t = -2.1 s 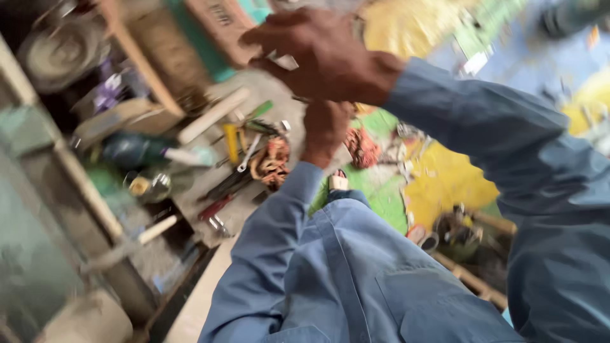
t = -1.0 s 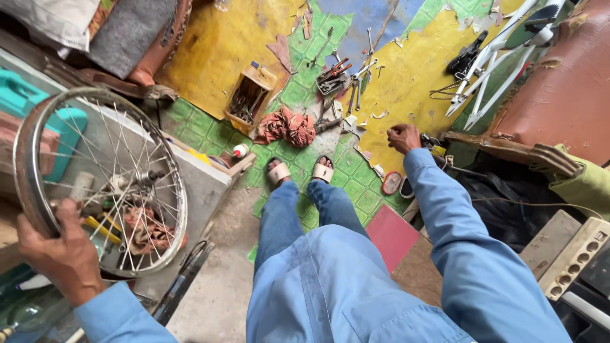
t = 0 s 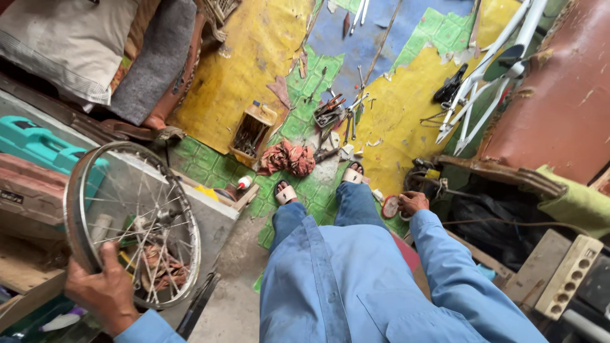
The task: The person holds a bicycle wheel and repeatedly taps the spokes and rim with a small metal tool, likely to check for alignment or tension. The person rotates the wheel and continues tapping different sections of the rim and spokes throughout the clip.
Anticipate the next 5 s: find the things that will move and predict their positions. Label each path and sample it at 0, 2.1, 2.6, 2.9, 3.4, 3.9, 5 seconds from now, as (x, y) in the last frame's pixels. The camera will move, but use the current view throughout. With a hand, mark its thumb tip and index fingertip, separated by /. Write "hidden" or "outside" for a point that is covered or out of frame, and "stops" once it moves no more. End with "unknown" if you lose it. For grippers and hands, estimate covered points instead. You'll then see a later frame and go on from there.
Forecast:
spoked metal bicycle wheel: (134, 225) hidden hidden hidden (189, 231) (149, 224) (137, 250)
folded brown sandpaper piece: (346, 26) (346, 26) (342, 30) (336, 47) (292, 78) (265, 169) (153, 255)
right hand: (393, 189)/(394, 189) (347, 45)/(345, 32) (335, 41)/(336, 29) (330, 47)/(334, 35) (298, 79)/(294, 78) (269, 168)/(266, 164) (161, 249)/(146, 250)

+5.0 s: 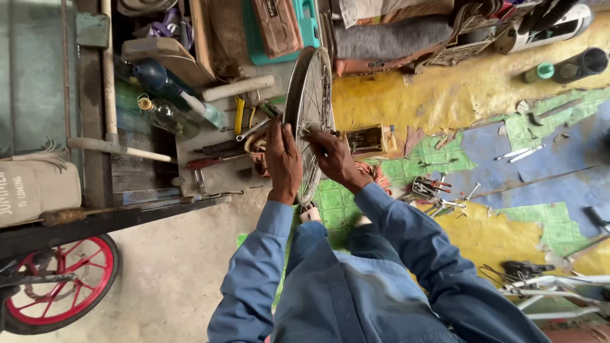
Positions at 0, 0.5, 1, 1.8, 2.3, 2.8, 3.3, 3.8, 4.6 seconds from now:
spoked metal bicycle wheel: (310, 122) (313, 117) (315, 121) (313, 122) (325, 116) stops
folded brown sandpaper piece: (311, 136) (311, 126) hidden hidden (325, 123) (334, 123) (332, 127) (319, 115) (331, 126)
left hand: (288, 127)/(280, 116) (296, 123)/(293, 111) (399, 338)/(441, 275) (389, 287)/(421, 230) (313, 91)/(311, 101) (317, 92)/(313, 101) (305, 89)/(304, 103) (310, 87)/(306, 95) (312, 88)/(308, 104)
right hand: (314, 139)/(307, 129) (309, 129)/(309, 118) (319, 115)/(317, 112) (319, 118)/(315, 115) (327, 136)/(322, 121) (331, 135)/(327, 117) (323, 142)/(320, 121) (327, 126)/(316, 116) (337, 135)/(324, 123)

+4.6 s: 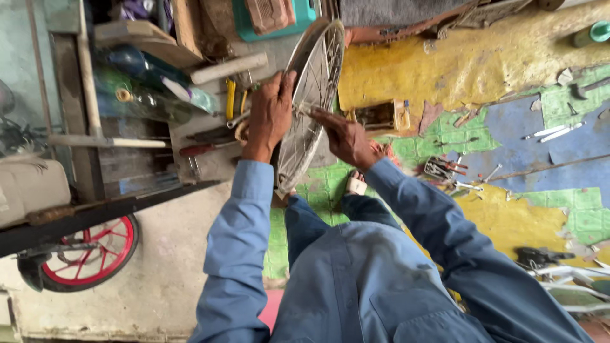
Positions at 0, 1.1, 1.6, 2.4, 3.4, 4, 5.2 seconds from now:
folded brown sandpaper piece: (316, 114) (313, 114) (308, 101) (308, 93) (305, 95) (323, 106) (297, 136)
left hand: (291, 72)/(291, 89) (291, 70)/(289, 86) (298, 61)/(298, 73) (301, 59)/(297, 73) (301, 63)/(296, 79) (290, 61)/(287, 76) (292, 68)/(290, 81)
right hand: (325, 123)/(311, 109) (316, 121)/(305, 111) (324, 114)/(299, 107) (323, 106)/(301, 103) (317, 104)/(298, 102) (323, 112)/(310, 93) (304, 144)/(291, 132)

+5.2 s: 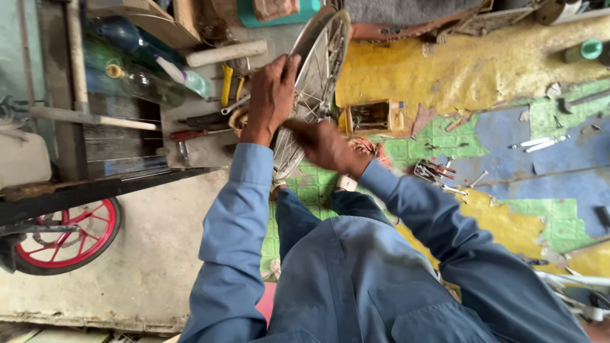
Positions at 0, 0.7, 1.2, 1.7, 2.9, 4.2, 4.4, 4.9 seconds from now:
spoked metal bicycle wheel: (307, 95) (296, 92) (297, 90) (298, 91) (295, 91) (304, 97) (306, 97) (298, 96)
folded brown sandpaper piece: (295, 127) (284, 116) (313, 112) (292, 127) (283, 119) (311, 125) (312, 123) (309, 128)
left hand: (295, 56)/(291, 70) (270, 43)/(278, 61) (271, 43)/(279, 61) (273, 49)/(282, 67) (266, 44)/(276, 61) (283, 53)/(285, 75) (285, 53)/(289, 74) (272, 54)/(281, 72)
right hand: (301, 136)/(288, 122) (291, 130)/(289, 110) (315, 113)/(311, 111) (294, 120)/(290, 122) (301, 131)/(288, 112) (323, 131)/(303, 121) (321, 128)/(307, 116) (316, 141)/(301, 127)

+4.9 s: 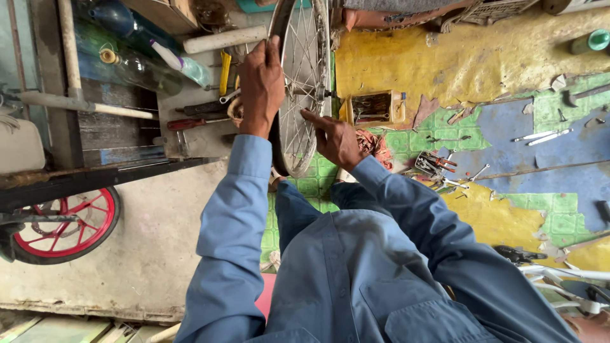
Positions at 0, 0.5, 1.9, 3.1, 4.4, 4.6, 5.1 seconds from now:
folded brown sandpaper piece: (310, 117) (287, 156) (311, 110) (309, 121) (322, 141) (298, 158) (304, 117)
left hand: (272, 38)/(281, 58) (269, 40)/(280, 56) (276, 33)/(282, 51) (281, 33)/(286, 52) (273, 35)/(281, 52) (271, 36)/(282, 51) (255, 26)/(271, 45)
right hand: (316, 131)/(301, 116) (298, 160)/(287, 140) (321, 121)/(306, 104) (316, 124)/(314, 125) (320, 152)/(296, 138) (319, 165)/(293, 152) (305, 128)/(301, 105)

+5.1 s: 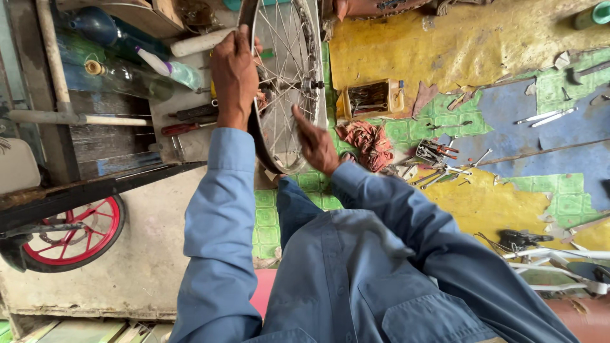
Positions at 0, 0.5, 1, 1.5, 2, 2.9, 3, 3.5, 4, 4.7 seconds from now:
spoked metal bicycle wheel: (281, 81) (276, 80) (275, 75) (278, 74) (284, 69) (281, 63) (283, 62) (279, 86) (277, 76) (270, 74)
folded brown sandpaper piece: (297, 114) (282, 158) (302, 104) (302, 105) (275, 135) (286, 96) (290, 95) (286, 88) (283, 67) (278, 79)
left hand: (240, 26)/(258, 44) (230, 24)/(248, 39) (230, 18)/(249, 34) (239, 15)/(256, 35) (255, 3)/(267, 27) outside/(271, 8) outside/(265, 5) (267, 61)/(266, 64) (262, 31)/(262, 42) (257, 29)/(256, 44)
right hand: (299, 126)/(294, 103) (294, 161)/(279, 145) (299, 117)/(294, 94) (301, 119)/(296, 96) (292, 151)/(276, 128) (282, 108)/(284, 88) (284, 104)/(287, 83) (280, 98)/(284, 81) (282, 82)/(279, 55) (295, 77)/(267, 73)

